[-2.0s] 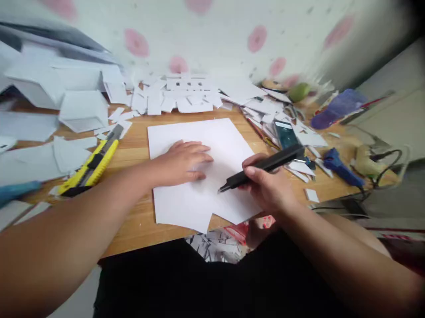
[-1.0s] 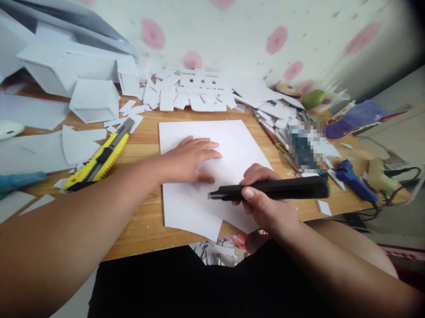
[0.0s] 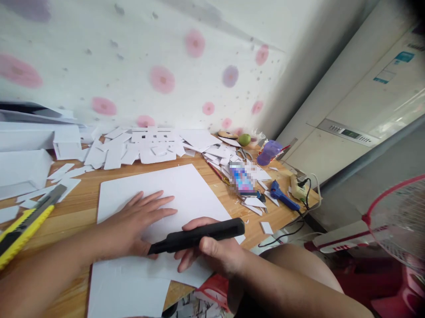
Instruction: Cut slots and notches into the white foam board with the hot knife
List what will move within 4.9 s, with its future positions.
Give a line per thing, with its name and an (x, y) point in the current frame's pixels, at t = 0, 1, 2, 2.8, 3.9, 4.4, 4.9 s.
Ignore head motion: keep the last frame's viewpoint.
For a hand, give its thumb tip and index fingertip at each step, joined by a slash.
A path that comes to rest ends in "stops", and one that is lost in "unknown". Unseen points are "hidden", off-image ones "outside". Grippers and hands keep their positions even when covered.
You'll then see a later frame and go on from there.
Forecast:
black utility knife: (198, 236) (204, 244) (201, 254) (207, 252) (232, 251) (252, 253) (263, 259)
left hand: (159, 253)/(176, 215) (165, 251)/(181, 213) (165, 251)/(181, 214) (156, 264)/(181, 214) (155, 269)/(181, 214) unknown
right hand: (200, 244)/(183, 229) (173, 272)/(170, 252) (171, 276)/(159, 266) (179, 276)/(170, 263) (205, 270)/(199, 259) (222, 272)/(216, 259) (234, 276)/(228, 260)

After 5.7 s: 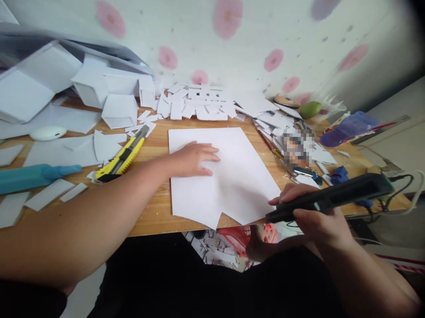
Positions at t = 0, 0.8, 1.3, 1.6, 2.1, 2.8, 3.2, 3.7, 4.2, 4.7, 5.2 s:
black utility knife: (325, 199) (327, 195) (296, 207) (270, 202) (260, 208) (255, 225) (252, 230) (257, 235) (267, 223) (258, 184) (243, 154)
large notched white foam board: (217, 175) (214, 174) (210, 168) stops
left hand: (211, 175)/(218, 162) (184, 148)/(177, 136) (215, 184)/(219, 164) (212, 181)/(219, 166) (213, 182)/(220, 167) (213, 181)/(221, 163) (212, 181)/(220, 164) (212, 180)/(220, 164) (211, 180)/(220, 164) (208, 183)/(219, 166) (205, 186)/(218, 168)
right hand: (291, 214)/(282, 204) (298, 194)/(294, 190) (248, 196)/(255, 185) (232, 189)/(237, 181) (228, 192)/(230, 185) (224, 200)/(226, 194) (225, 205)/(224, 196) (228, 211)/(226, 201) (234, 208)/(236, 202) (228, 194)/(226, 177) (232, 172)/(226, 164)

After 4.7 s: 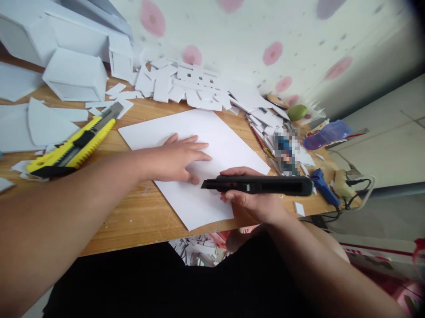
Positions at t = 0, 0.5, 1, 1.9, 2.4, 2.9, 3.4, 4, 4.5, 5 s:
black utility knife: (258, 185) (242, 150) (249, 154) (238, 151) (238, 152) (238, 154) (238, 155) (239, 151) (240, 149) (265, 151)
left hand: (196, 180)/(210, 160) (193, 183)/(208, 163) (192, 182)/(208, 162) (190, 181)/(208, 160) (191, 181)/(208, 162) (190, 192)/(210, 163) stops
right hand: (223, 196)/(220, 175) (229, 170)/(221, 160) (228, 167)/(219, 162) (207, 159)/(211, 171) (204, 163)/(217, 175) (204, 164)/(217, 173) (204, 167)/(219, 172) (210, 161)/(221, 169) (211, 158)/(221, 167) (240, 147)/(241, 157)

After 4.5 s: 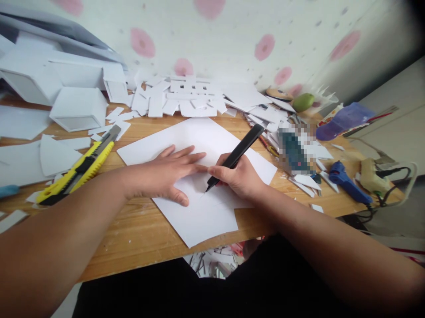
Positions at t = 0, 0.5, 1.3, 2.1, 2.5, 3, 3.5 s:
black utility knife: (236, 155) (260, 154) (271, 202) (258, 207) (252, 227) (254, 237) (258, 251)
left hand: (188, 204)/(208, 169) (190, 204)/(207, 170) (196, 202)/(209, 170) stops
right hand: (206, 169)/(218, 176) (232, 155)/(237, 163) (226, 190)/(237, 187) (215, 194)/(225, 193) (213, 202)/(220, 205) (214, 207)/(221, 212) (218, 214)/(224, 219)

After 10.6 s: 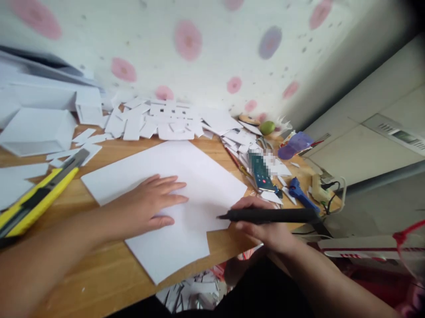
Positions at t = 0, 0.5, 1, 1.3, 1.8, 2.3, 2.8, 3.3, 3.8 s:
black utility knife: (270, 216) (261, 214) (255, 221) (254, 222) (256, 223) (258, 217) (262, 214) (250, 221) (250, 219)
left hand: (173, 217)/(187, 200) (165, 206)/(180, 208) (163, 205)/(180, 220) (162, 204)/(177, 213) (164, 206)/(178, 212) (168, 233)/(185, 218) (167, 223)/(178, 216) (145, 168)/(143, 161) (141, 164)/(132, 155)
right hand: (236, 223)/(235, 212) (230, 231)/(227, 218) (218, 231)/(221, 221) (215, 225)/(216, 211) (214, 223)/(216, 212) (221, 224)/(224, 217) (229, 215)/(231, 205) (236, 202)/(229, 196) (252, 198)/(244, 198)

